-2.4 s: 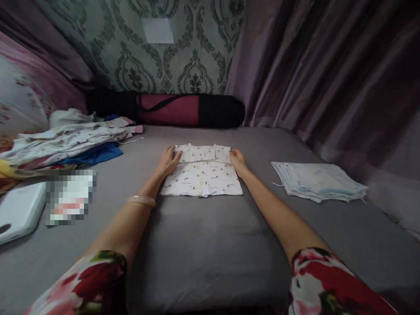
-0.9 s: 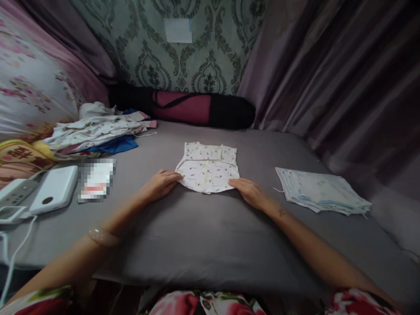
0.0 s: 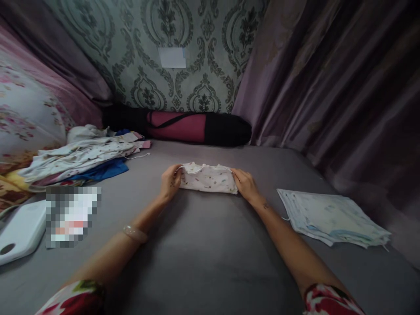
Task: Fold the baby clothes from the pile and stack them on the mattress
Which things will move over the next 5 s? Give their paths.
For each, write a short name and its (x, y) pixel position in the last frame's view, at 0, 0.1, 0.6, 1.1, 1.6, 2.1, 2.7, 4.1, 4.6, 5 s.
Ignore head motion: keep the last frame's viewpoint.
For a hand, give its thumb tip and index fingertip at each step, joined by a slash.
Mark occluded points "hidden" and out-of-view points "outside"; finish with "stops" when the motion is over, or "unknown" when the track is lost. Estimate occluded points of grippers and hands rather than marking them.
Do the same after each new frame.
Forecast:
left hand: (182, 170)/(184, 167) (182, 169)/(185, 167) (182, 166)/(182, 169) (182, 167)/(179, 168) (189, 170)/(189, 167) (205, 180)/(204, 170) (202, 177)/(202, 168) (187, 174)/(186, 167) (184, 172)/(184, 166) (181, 169)/(184, 165)
right hand: (234, 175)/(228, 171) (232, 173)/(228, 170) (233, 170)/(232, 170) (231, 169)/(234, 169) (225, 171)/(225, 165) (207, 183)/(204, 171) (204, 177)/(203, 168) (224, 176)/(225, 168) (197, 172)/(200, 164) (190, 170)/(193, 162)

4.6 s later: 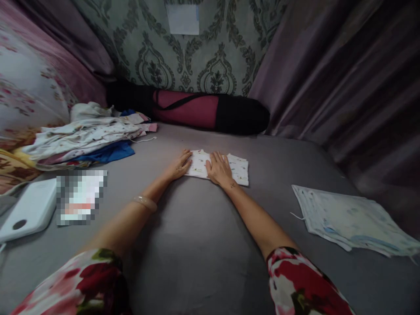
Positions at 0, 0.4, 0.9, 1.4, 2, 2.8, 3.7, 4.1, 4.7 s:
white baby top with small colorful print: (213, 167) (213, 167) (213, 167) (213, 167) (213, 167) (214, 167) (222, 171) (217, 200) (215, 201)
left hand: (192, 160)/(192, 154) (189, 156)/(192, 152) (184, 151)/(188, 148) (193, 157)/(193, 149) (206, 163)/(206, 153) (199, 156)/(197, 151) (193, 166)/(195, 161) (180, 206)/(189, 204) (210, 203)/(213, 188)
right hand: (207, 161)/(210, 152) (199, 159)/(201, 150) (184, 158)/(188, 149) (207, 164)/(208, 153) (224, 166)/(222, 156) (237, 162)/(236, 157) (257, 176)/(251, 172) (257, 215)/(242, 208) (221, 207)/(216, 189)

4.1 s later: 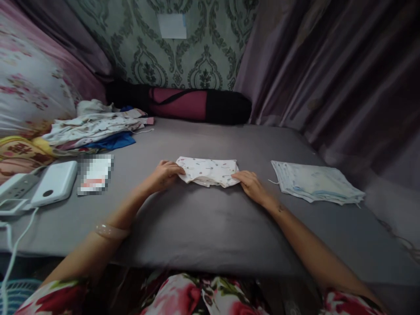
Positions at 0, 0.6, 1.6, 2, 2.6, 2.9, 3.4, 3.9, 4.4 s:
left hand: (178, 175)/(185, 175) (202, 173)/(204, 163) (198, 169)/(196, 159) (190, 166)/(190, 159) (171, 154)/(178, 154) (170, 153)/(178, 154) (171, 154)/(178, 154) (185, 160)/(187, 155) (202, 174)/(203, 163)
right hand: (240, 180)/(229, 176) (211, 175)/(207, 164) (221, 170)/(222, 159) (225, 170)/(228, 161) (198, 168)/(202, 159) (185, 168)/(189, 158) (171, 170)/(177, 159) (210, 168)/(214, 158) (221, 170)/(223, 161)

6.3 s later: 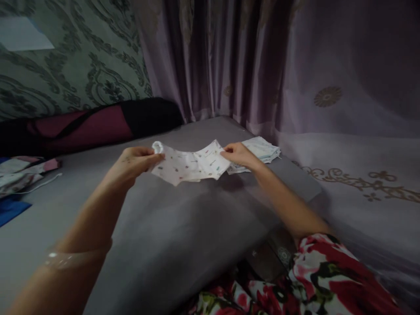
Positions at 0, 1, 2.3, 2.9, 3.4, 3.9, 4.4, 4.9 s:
white baby top with small colorful print: (190, 164) (254, 146) (246, 153) (241, 152) stops
left hand: (171, 153)/(168, 156) (236, 149)/(233, 149) (232, 160)/(227, 156) (152, 176)/(149, 173) (144, 178)/(144, 174) (126, 173)/(131, 178) outside outside
right hand: (221, 154)/(221, 156) (280, 133)/(278, 133) (260, 137)/(259, 138) (241, 144)/(242, 141) unknown

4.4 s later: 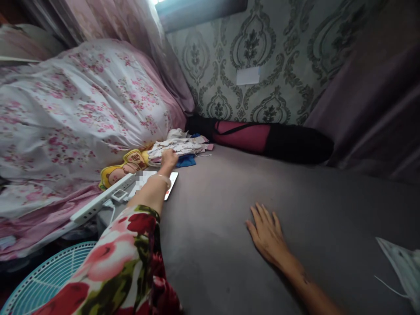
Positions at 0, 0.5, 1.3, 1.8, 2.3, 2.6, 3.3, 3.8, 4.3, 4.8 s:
white long-sleeved baby shirt with lion print: (169, 147) (169, 147) (176, 139) (180, 134) (223, 108) (272, 132) (279, 170) (291, 263) (284, 264) (285, 260)
right hand: (248, 222)/(251, 208) (246, 222)/(250, 207) (246, 222)/(250, 207) (246, 221)/(250, 207) (248, 221)/(250, 208) (271, 208)/(263, 200) (277, 170)/(275, 169) (313, 205)/(305, 191) (317, 214)/(310, 209) (337, 214)/(327, 209)

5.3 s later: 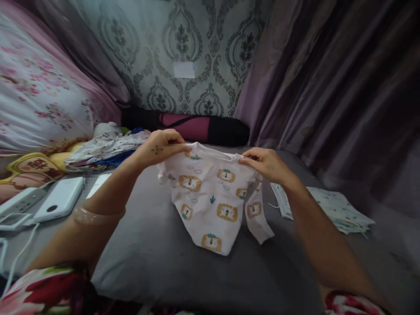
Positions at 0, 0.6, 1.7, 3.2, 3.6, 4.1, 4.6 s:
white long-sleeved baby shirt with lion print: (211, 194) (196, 133) (209, 155) (195, 190) (199, 218) (203, 203) (202, 193)
left hand: (192, 146)/(185, 150) (167, 105)/(165, 106) (181, 112)/(179, 115) (127, 100)/(131, 95) (183, 170)/(183, 174) (189, 162)/(187, 164) (191, 158)/(189, 161)
right hand: (241, 159)/(240, 161) (235, 111)/(237, 119) (240, 129)/(242, 134) (254, 124)/(248, 125) (223, 176)/(223, 178) (222, 170)/(224, 171) (218, 163)/(217, 162)

